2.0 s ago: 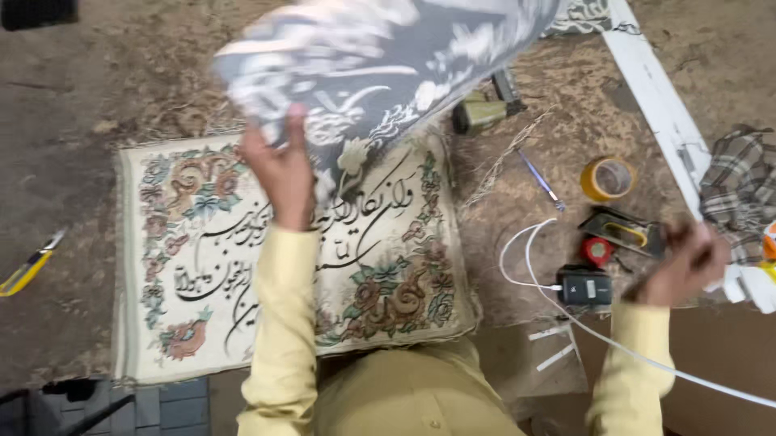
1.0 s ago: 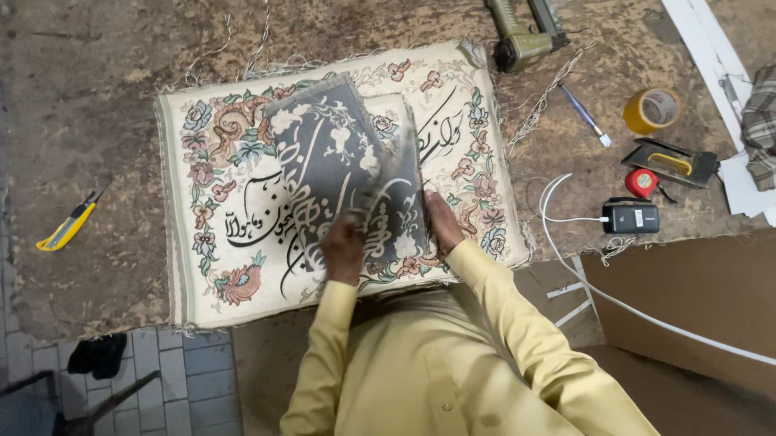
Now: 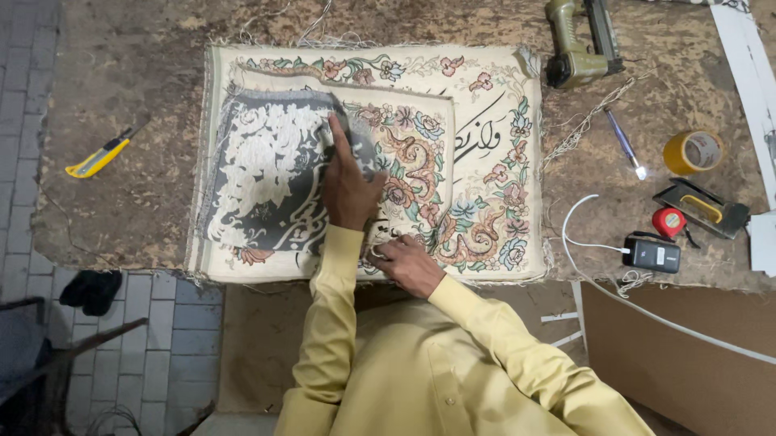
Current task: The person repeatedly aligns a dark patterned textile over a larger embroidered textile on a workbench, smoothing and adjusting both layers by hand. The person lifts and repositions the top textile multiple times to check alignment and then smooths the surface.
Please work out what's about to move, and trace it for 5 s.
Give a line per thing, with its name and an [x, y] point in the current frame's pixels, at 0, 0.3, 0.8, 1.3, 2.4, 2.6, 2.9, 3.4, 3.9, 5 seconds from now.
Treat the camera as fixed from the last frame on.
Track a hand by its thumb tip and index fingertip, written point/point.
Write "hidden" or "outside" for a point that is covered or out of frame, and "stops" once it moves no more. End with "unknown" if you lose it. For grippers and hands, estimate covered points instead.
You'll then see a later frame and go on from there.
cream calligraphy textile with dark patterned back: [330, 179] [335, 173] [342, 188] [330, 181] [370, 157] [372, 157] [379, 160] stops
left hand: [378, 172]/[327, 129] [325, 197]/[283, 173] [302, 255]/[274, 249] [259, 253]/[231, 250] [217, 234]/[207, 212] [210, 243]/[200, 223] [192, 232]/[187, 218] [186, 246]/[190, 231] [176, 245]/[174, 233] [316, 164]/[284, 146]
right hand: [386, 268]/[368, 254] [391, 247]/[379, 231] [356, 134]/[365, 76] [376, 98]/[378, 78] [523, 216]/[541, 199] [532, 214]/[552, 198] [524, 235]/[553, 212] [520, 249]/[549, 224] [516, 259]/[546, 233] [445, 146]/[472, 113]

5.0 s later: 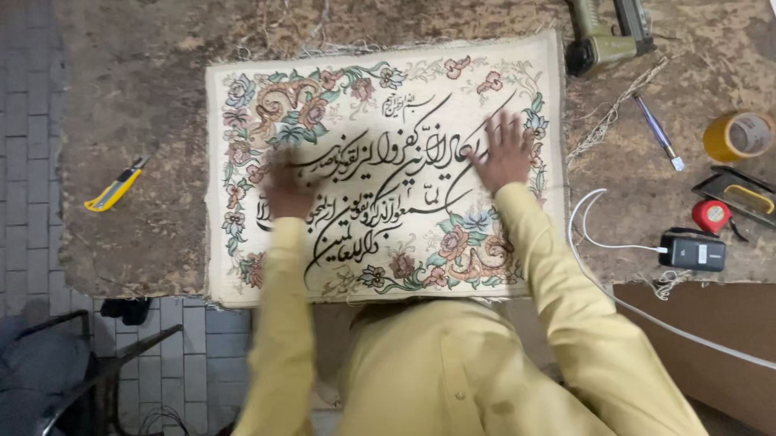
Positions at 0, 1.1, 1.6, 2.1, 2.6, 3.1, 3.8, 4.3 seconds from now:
cream calligraphy textile with dark patterned back: hidden outside outside outside [397, 178] [399, 176] [377, 180] [380, 177]
left hand: [325, 176]/[292, 160] [411, 163]/[392, 138] [408, 164]/[388, 144] [394, 146]/[380, 130] [334, 212]/[346, 203] [363, 194]/[369, 195] [386, 257]/[371, 215] [371, 195]/[373, 194]
right hand: [458, 147]/[485, 109] outside unknown

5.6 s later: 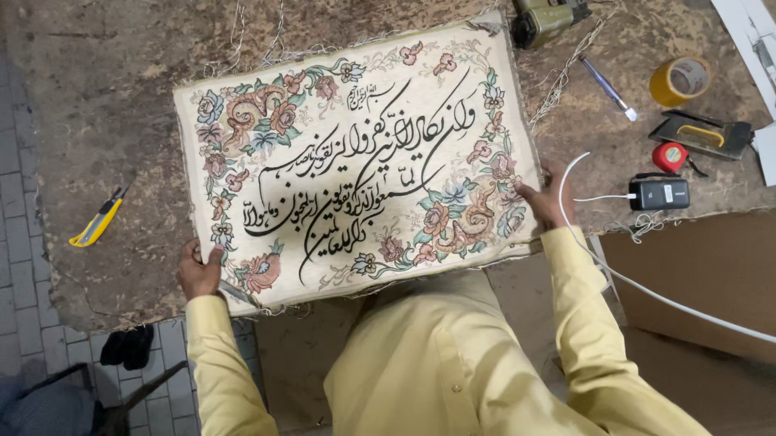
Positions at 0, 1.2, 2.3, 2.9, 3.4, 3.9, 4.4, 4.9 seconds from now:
left hand: [226, 244]/[204, 233] [220, 305]/[214, 302] [344, 154]/[312, 130] [239, 121]/[197, 107] [270, 289]/[229, 276] [280, 265]/[242, 255] [429, 192]/[419, 182] [433, 184]/[415, 179]
right hand: [517, 186]/[538, 164] [517, 232]/[529, 205] [403, 112]/[425, 73] [444, 53]/[475, 17] [473, 220]/[494, 181] [528, 256]/[524, 223] outside outside

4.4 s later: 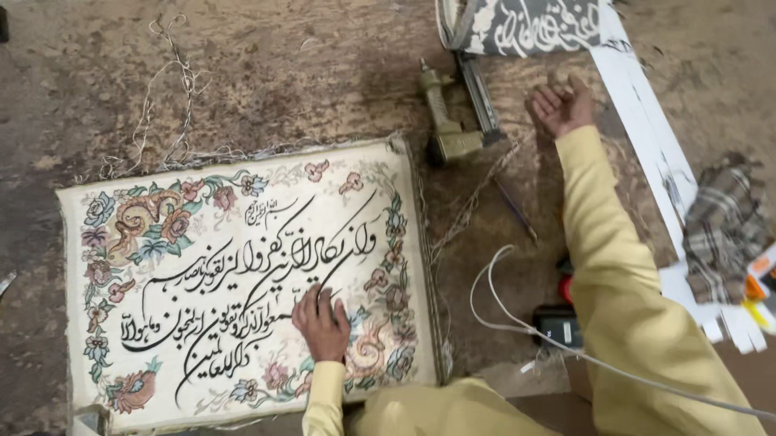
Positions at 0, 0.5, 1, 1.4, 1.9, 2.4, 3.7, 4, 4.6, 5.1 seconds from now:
cream calligraphy textile with dark patterned back: [524, 24] [550, 12] [442, 181] [318, 257] [336, 283] [338, 290] [330, 289] [322, 283] [226, 285] [242, 271]
left hand: [337, 301]/[328, 289] [340, 296]/[324, 287] [328, 207]/[375, 186] [268, 290]/[287, 260] [295, 337]/[291, 308] [311, 322]/[317, 311] [327, 333]/[325, 314] [317, 316]/[316, 294] [129, 274]/[128, 239] [261, 296]/[235, 278]
right hand: [571, 61]/[550, 72] outside [496, 213]/[490, 205] [548, 326]/[553, 342] [313, 388]/[331, 315] [292, 321]/[245, 325] [306, 302]/[298, 300] [320, 274]/[321, 271] [356, 286]/[350, 281] [338, 287]/[338, 285]

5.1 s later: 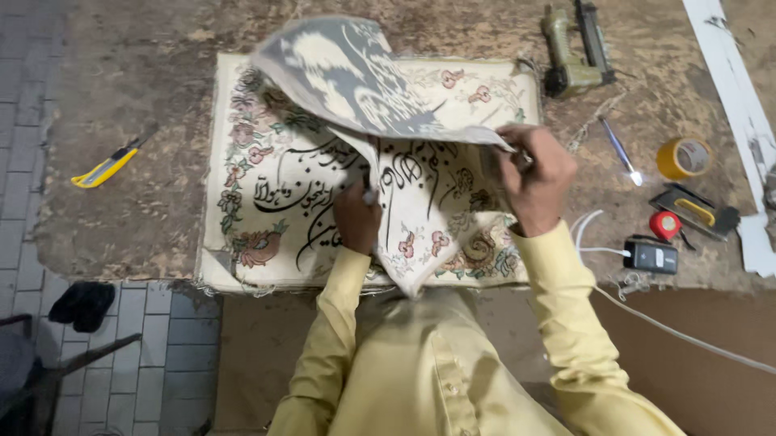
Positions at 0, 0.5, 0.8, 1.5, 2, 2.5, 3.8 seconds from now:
cream calligraphy textile with dark patterned back: [394, 139] [357, 164] [359, 182] [376, 178] [376, 179] [378, 175] [387, 173]
left hand: [375, 189]/[356, 168] [217, 176]/[199, 171] [217, 187]/[198, 170] [232, 167]/[219, 158] [221, 136]/[211, 135] [223, 138]/[213, 132] [205, 249]/[184, 220]
right hand: [517, 137]/[520, 133] [531, 233]/[546, 225] [503, 214]/[531, 191] [520, 138]/[545, 128] [523, 98]/[536, 83] [523, 82]/[548, 65] [528, 210]/[539, 194]

